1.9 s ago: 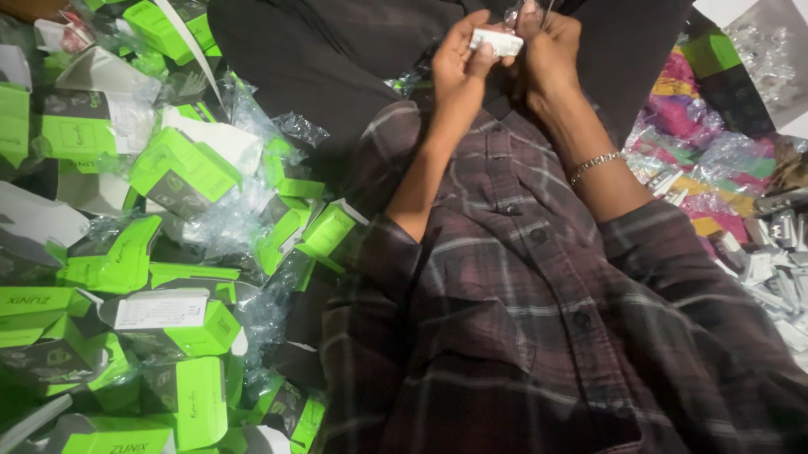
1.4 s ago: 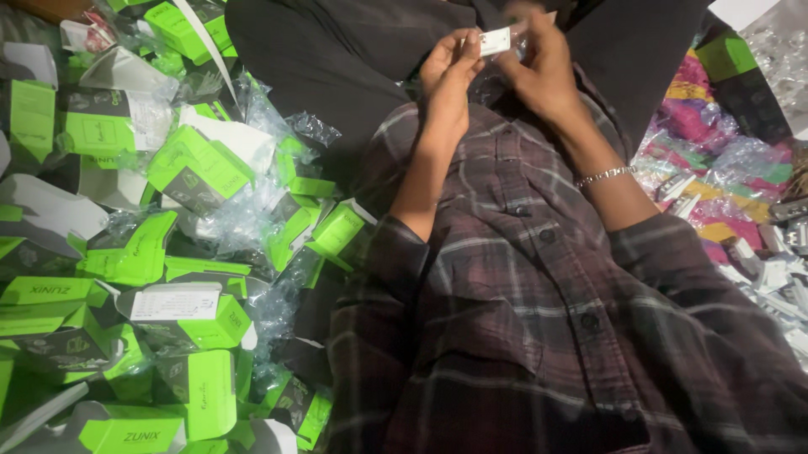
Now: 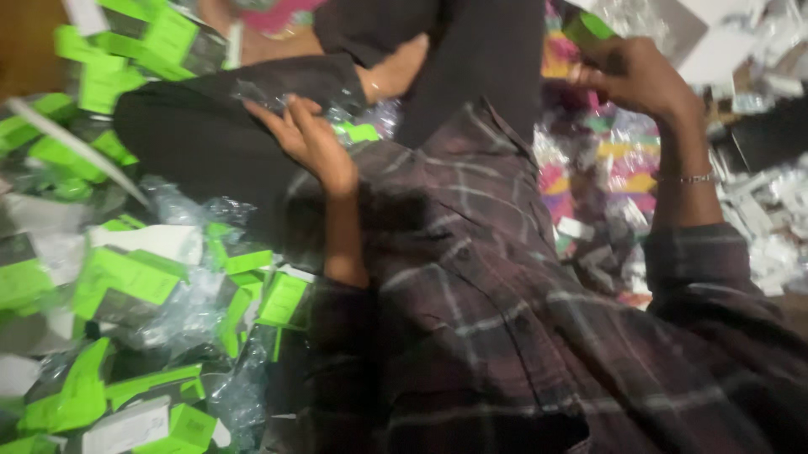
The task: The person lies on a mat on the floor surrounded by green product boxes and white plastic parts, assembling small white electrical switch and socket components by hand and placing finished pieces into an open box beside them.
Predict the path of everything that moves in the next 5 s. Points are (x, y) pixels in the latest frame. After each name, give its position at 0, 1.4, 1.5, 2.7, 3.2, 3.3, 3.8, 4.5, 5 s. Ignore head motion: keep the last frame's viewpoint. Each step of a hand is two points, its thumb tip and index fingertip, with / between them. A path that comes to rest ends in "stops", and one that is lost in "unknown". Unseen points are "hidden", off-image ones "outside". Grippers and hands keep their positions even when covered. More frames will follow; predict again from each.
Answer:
small white switch part: hidden (461, 92) (423, 108) (378, 87) (354, 87) (367, 88) (379, 89) stops
thin metal tool: hidden hidden (451, 77) (388, 85) (396, 91) (397, 93) (400, 93) (396, 83) (397, 74)
left hand: (291, 107)/(262, 96) (378, 89)/(408, 82) (383, 87)/(405, 82) (372, 70)/(382, 62) (344, 74)/(358, 64) (355, 72)/(366, 64) (383, 81)/(386, 72) (375, 75)/(375, 57) (372, 74)/(378, 62)
right hand: (584, 75)/(589, 61) (495, 99)/(502, 60) (461, 96)/(464, 56) (409, 100)/(407, 95) (398, 116)/(400, 113) (393, 106)/(397, 100) (395, 98)/(406, 98) (400, 88)/(402, 90) (399, 82)/(398, 84)

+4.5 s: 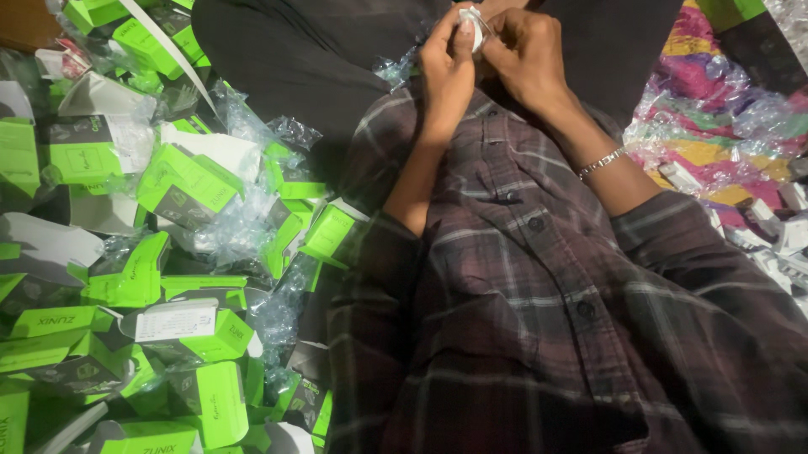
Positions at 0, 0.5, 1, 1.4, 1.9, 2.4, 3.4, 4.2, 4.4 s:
small white switch part: (471, 28) (470, 30) (473, 29) (464, 24) (484, 32) (491, 46) hidden (495, 43) (494, 37)
thin metal tool: (487, 29) (492, 18) (506, 6) outside outside outside outside hidden hidden
clear plastic wrapper: hidden hidden hidden hidden hidden (503, 17) (481, 9) (499, 20) (508, 12)
left hand: (469, 15)/outside (465, 13)/(473, 1) (468, 12)/outside (454, 15)/(459, 0) (476, 25)/(480, 14) (496, 38)/(493, 23) (465, 16)/(477, 14) (503, 39)/outside (498, 50)/outside
right hand: (490, 36)/(491, 38) (493, 28)/(489, 30) (481, 15)/(484, 26) (475, 19)/(481, 28) outside/(496, 13) outside/(515, 4) (486, 7)/(487, 12) outside/(515, 10) outside/(529, 4)

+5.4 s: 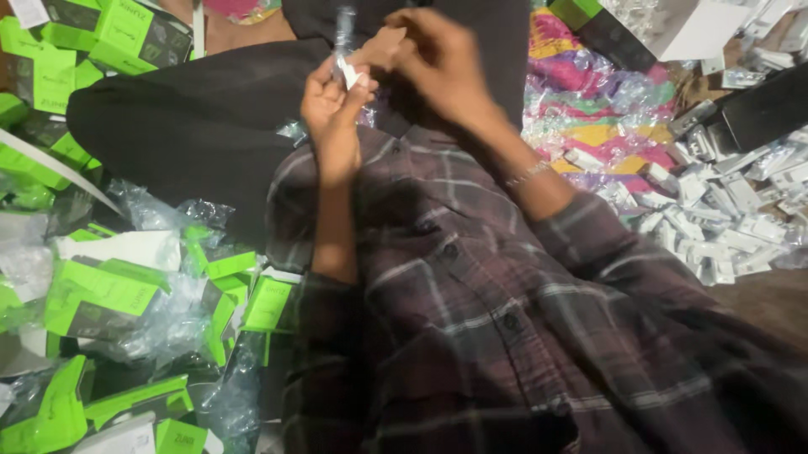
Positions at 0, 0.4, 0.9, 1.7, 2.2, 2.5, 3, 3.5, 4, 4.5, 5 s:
small white switch part: (350, 74) (361, 82) (379, 81) hidden hidden hidden hidden hidden hidden hidden hidden
small white switch part: hidden hidden hidden (579, 160) (419, 75) (363, 85) (366, 81) (350, 83) (349, 79) (353, 75) (345, 73)
thin metal tool: hidden hidden hidden hidden hidden (365, 114) (374, 81) (382, 81) (389, 82) (371, 69) (379, 39)
clear plastic wrapper: (343, 35) (319, 52) (341, 63) (281, 111) (237, 146) stops
left hand: (362, 80)/(344, 59) (350, 72)/(350, 67) (357, 86)/(371, 76) (223, 111)/(203, 100) (405, 90)/(418, 75) (346, 65)/(365, 47) (358, 73)/(370, 56) (351, 72)/(364, 71) (326, 69)/(343, 48) (346, 71)/(350, 47) (353, 63)/(347, 54)
right hand: (408, 54)/(414, 30) outside (379, 109)/(380, 67) (581, 160)/(576, 146) (442, 103)/(447, 77) (381, 119)/(361, 101) (393, 93)/(379, 78) (393, 122)/(370, 102) (377, 93)/(379, 82) (369, 95)/(363, 82) (365, 68)/(366, 67)

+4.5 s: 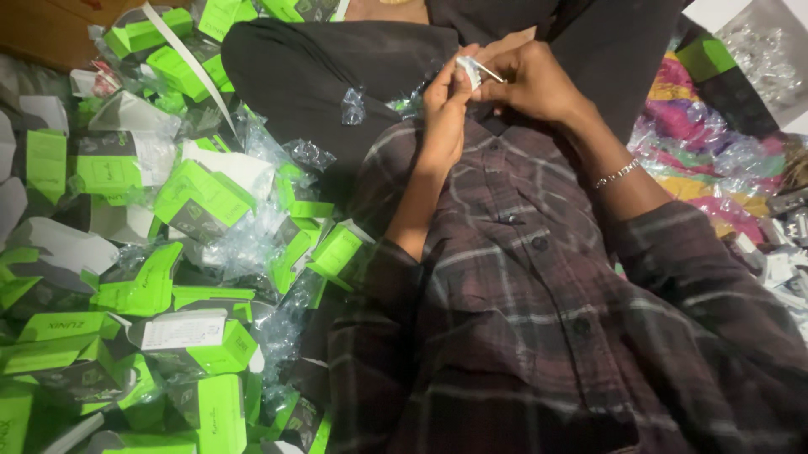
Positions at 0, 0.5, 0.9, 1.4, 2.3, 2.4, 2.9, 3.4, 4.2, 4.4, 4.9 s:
small white switch part: (468, 72) (461, 69) (471, 72) (473, 75) (474, 69) (475, 69) (432, 76) (458, 82) (458, 77) (476, 69) hidden
thin metal tool: (489, 71) (504, 45) (517, 25) (504, 52) (488, 48) (489, 46) hidden hidden hidden hidden hidden
left hand: (463, 68)/(472, 47) (472, 61)/(466, 53) (477, 68)/(466, 43) (469, 64)/(472, 48) (479, 75)/(469, 43) (477, 78)/(464, 49) (436, 70)/(440, 54) (462, 75)/(463, 69) (453, 57)/(467, 45) (451, 60)/(478, 50) (443, 65)/(452, 69)
right hand: (479, 93)/(476, 81) (482, 69)/(482, 69) (506, 36)/(500, 48) (484, 61)/(493, 59) (483, 65)/(476, 68) (485, 71)/(477, 66) (657, 87)/(661, 85) (507, 98)/(520, 50) (478, 72)/(475, 54) (477, 75)/(482, 57) outside

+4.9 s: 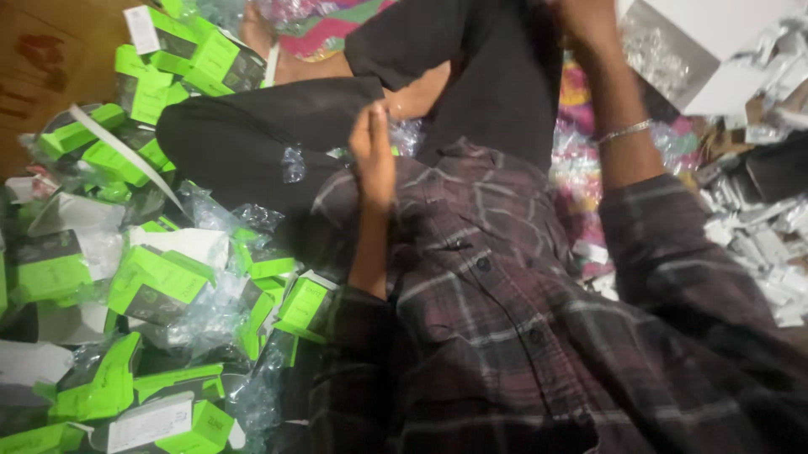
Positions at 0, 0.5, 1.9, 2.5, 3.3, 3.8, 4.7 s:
small white switch part: hidden hidden (616, 144) (410, 122) (386, 119) (405, 114) (398, 111)
thin metal tool: hidden hidden (623, 129) (415, 123) (421, 115) (415, 111) (411, 93)
left hand: (374, 111)/(385, 111) (221, 200)/(200, 200) (441, 137)/(456, 132) (386, 107)/(407, 91) (373, 110)/(385, 90) (394, 110)/(405, 92) (389, 110)/(397, 101)
right hand: outside (654, 200)/(662, 188) (616, 162)/(627, 128) (433, 136)/(420, 120) (426, 132)/(422, 120) (416, 127)/(426, 123) (405, 114)/(412, 109)

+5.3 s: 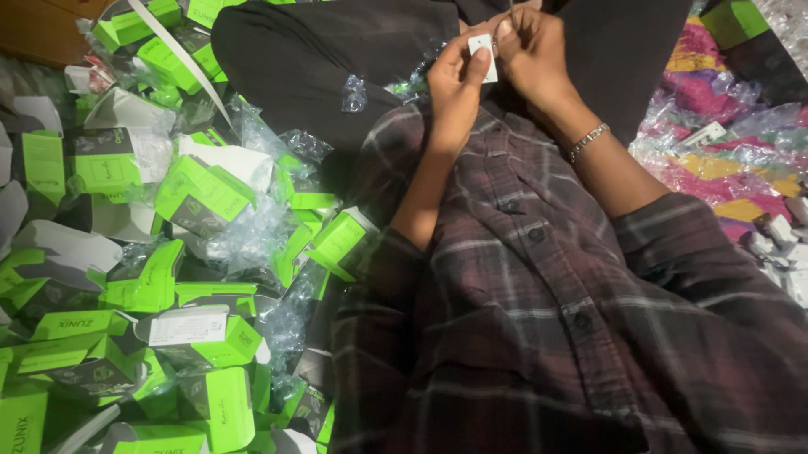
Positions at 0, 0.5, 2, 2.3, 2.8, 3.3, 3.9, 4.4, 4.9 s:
small white switch part: (482, 57) (489, 52) (465, 52) (470, 49) (481, 49) (473, 53) (478, 61) (484, 62) hidden
left hand: (482, 48)/(483, 32) (488, 52)/(489, 16) (458, 42)/(464, 35) (473, 46)/(472, 31) (481, 54)/(475, 21) (479, 56)/(479, 30) (492, 59)/(490, 60) (499, 58)/(496, 59) (495, 52)/(495, 64)
right hand: (499, 24)/(495, 42) (513, 6)/(509, 29) (477, 62)/(484, 42) (480, 52)/(484, 32) (494, 43)/(490, 27) (492, 52)/(494, 45) (516, 41)/(523, 52) unknown

